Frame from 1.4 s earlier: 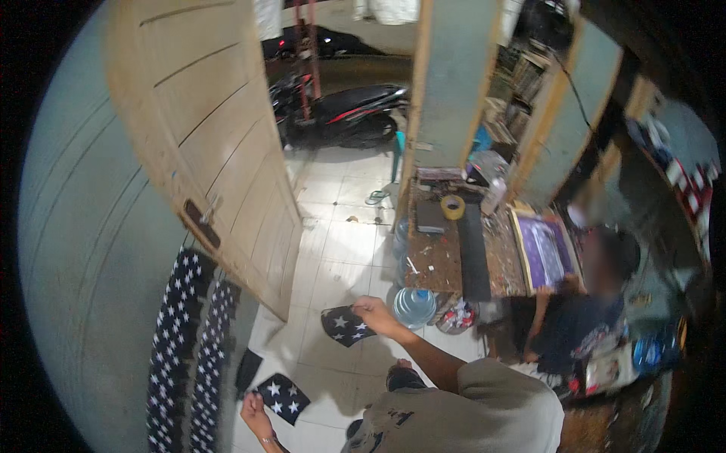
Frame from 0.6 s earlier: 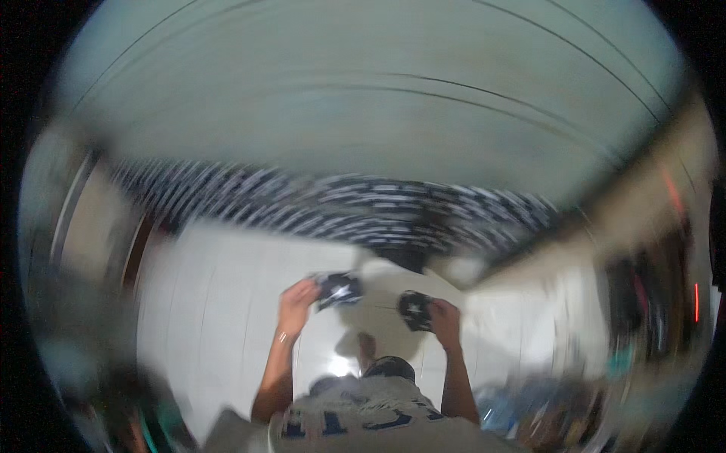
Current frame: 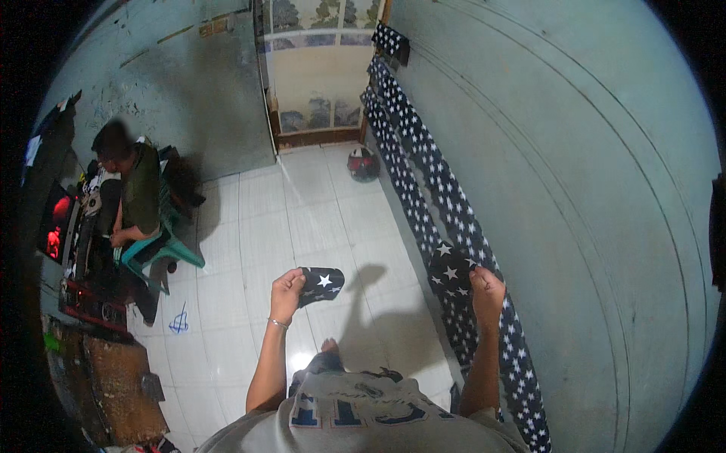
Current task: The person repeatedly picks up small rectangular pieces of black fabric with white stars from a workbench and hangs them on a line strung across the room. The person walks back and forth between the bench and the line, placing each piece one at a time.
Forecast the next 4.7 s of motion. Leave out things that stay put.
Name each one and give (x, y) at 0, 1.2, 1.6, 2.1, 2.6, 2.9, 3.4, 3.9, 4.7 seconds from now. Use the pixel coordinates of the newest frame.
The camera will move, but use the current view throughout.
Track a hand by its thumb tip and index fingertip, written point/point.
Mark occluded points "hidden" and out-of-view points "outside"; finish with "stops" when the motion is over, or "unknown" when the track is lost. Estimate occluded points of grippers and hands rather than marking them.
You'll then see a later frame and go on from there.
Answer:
black star-print fabric piece: (451, 272) (402, 40) (396, 47) (396, 38) (391, 39) (391, 39) (391, 39) (391, 39) hidden
black star-print fabric piece: (321, 284) (317, 84) (335, 69) (357, 62) (360, 58) (385, 33) (404, 57) (406, 60) hidden
left hand: (304, 278)/(309, 275) (307, 79)/(310, 81) (326, 64)/(329, 65) (349, 55)/(352, 58) (358, 55)/(363, 58) (355, 53)/(359, 60) (352, 59)/(355, 68) (348, 63)/(351, 68) (355, 126)/(347, 127)
right hand: (474, 275)/(472, 274) (411, 40)/(410, 43) (410, 51)/(410, 53) (409, 51)/(413, 53) (367, 57)/(367, 57) (386, 31)/(387, 31) (414, 51)/(413, 52) (416, 54)/(417, 57) (312, 186)/(312, 189)

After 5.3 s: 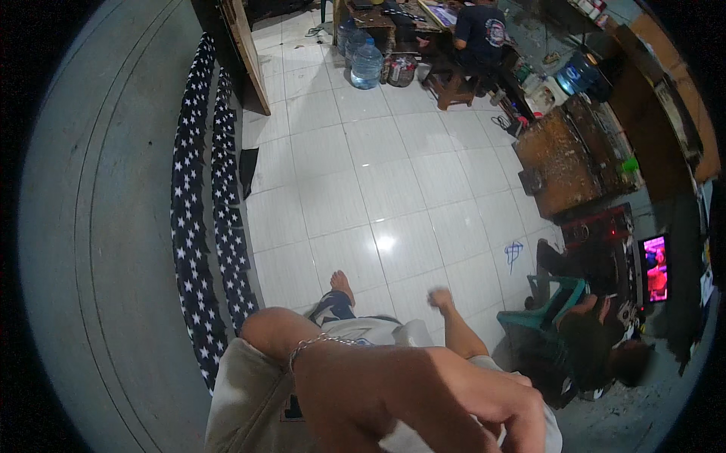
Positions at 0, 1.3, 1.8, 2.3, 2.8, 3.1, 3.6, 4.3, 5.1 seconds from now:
black star-print fabric piece: hidden (403, 13) (403, 13) (403, 11) outside outside outside outside outside
left hand: outside outside (302, 69)/(302, 77) (325, 53)/(326, 59) (341, 12)/(343, 16) outside outside outside outside
right hand: (430, 291)/(429, 297) (424, 71)/(421, 75) (403, 27)/(400, 27) (398, 24)/(396, 24) outside outside (376, 12)/(374, 15) (390, 53)/(389, 55) (402, 33)/(399, 34)

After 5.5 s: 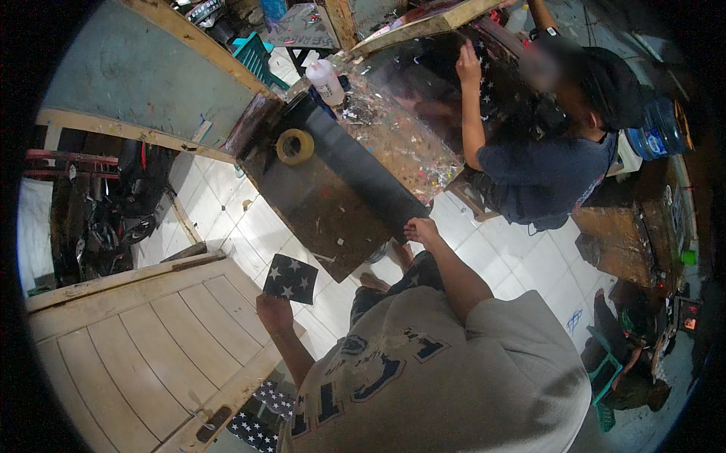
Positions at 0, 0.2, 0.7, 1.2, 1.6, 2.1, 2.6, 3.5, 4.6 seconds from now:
black star-print fabric piece: (290, 279) (292, 277) (288, 308) (286, 337) (297, 361) (323, 433) (361, 438) (378, 403) (331, 360)
black star-print fabric piece: (483, 79) (483, 79) (483, 79) (381, 182) (378, 179) (274, 296) (281, 400) (314, 440) (214, 357)
left hand: (264, 292)/(270, 280) (272, 290)/(276, 281) (261, 329)/(265, 315) (278, 360)/(274, 351) (286, 385)/(285, 383) (334, 425)/(334, 426) (376, 422)/(371, 422) (396, 391)/(395, 395) (356, 362)/(354, 363)
right hand: (410, 221)/(408, 224) (410, 218)/(408, 221) (391, 219)/(387, 219) (379, 194)/(379, 195) (372, 183)/(375, 186) (274, 318)/(274, 310) (266, 385)/(263, 383) (313, 435)/(313, 437) (214, 357)/(215, 360)

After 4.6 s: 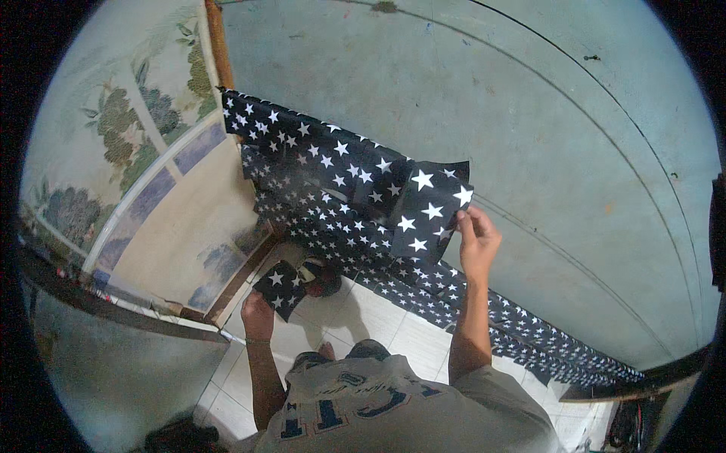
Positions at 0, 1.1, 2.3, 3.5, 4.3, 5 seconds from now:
black star-print fabric piece: (280, 289) (437, 414) (603, 347) (575, 317) hidden hidden
black star-print fabric piece: (430, 210) (595, 357) (595, 357) (595, 357) hidden hidden
left hand: (259, 292)/(263, 289) (395, 417)/(410, 412) (383, 403)/(410, 393) (379, 383)/(404, 374) (484, 413)/(478, 413) outside
right hand: (462, 211)/(460, 207) (511, 395)/(503, 394) (614, 367)/(611, 370) (594, 327)/(591, 324) outside outside

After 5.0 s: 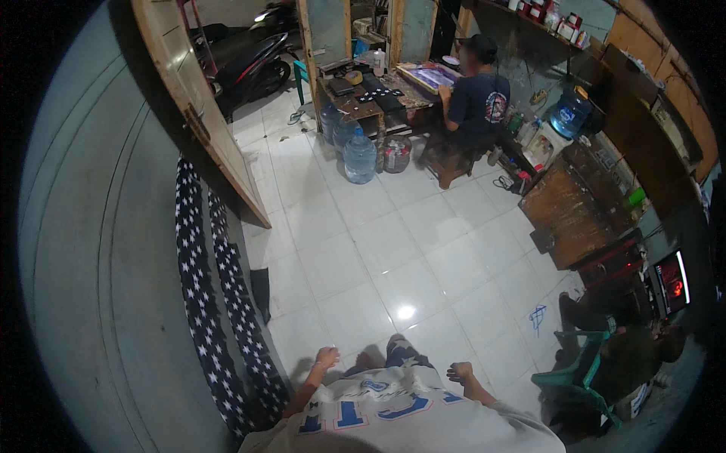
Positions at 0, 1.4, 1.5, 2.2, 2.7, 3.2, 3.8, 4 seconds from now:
black star-print fabric piece: (380, 93) (380, 93) (380, 93) (367, 84) (362, 93) stops
left hand: (335, 348)/(336, 351) (284, 168)/(286, 173) (285, 184)/(287, 188) (332, 113)/(342, 119) (343, 88)/(357, 89) (339, 97)/(352, 99) (336, 93)/(349, 92) (335, 96)/(351, 98)
right hand: (451, 367)/(449, 368) (373, 125)/(371, 126) (370, 119)/(370, 120) (364, 93)/(364, 93) (384, 103)/(383, 106) (383, 105)/(381, 106) stops

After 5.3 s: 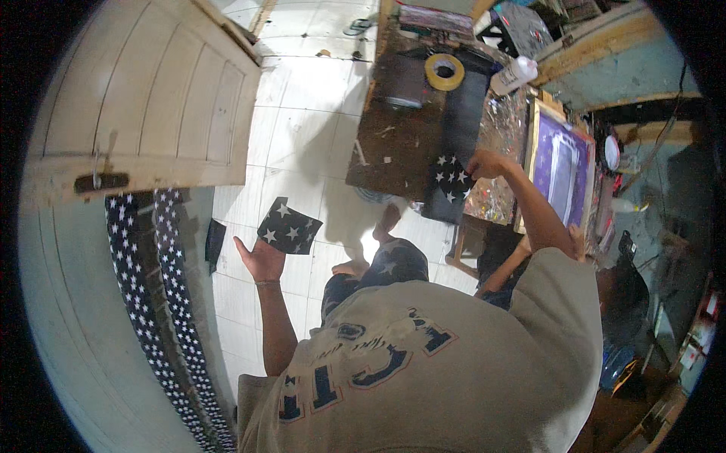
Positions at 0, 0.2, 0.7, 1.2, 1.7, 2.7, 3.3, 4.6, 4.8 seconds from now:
black star-print fabric piece: (288, 228) (247, 282) (220, 412) (258, 452) outside outside outside outside outside
black star-print fabric piece: (453, 181) (401, 198) (195, 325) (190, 428) outside outside stops
left hand: (235, 237)/(273, 216) (210, 295)/(232, 268) (223, 418)/(214, 401) outside/(258, 452) outside outside outside outside outside
right hand: (475, 177)/(472, 174) (409, 185)/(407, 182) (188, 310)/(186, 309) (180, 422)/(178, 419) outside outside outside outside outside

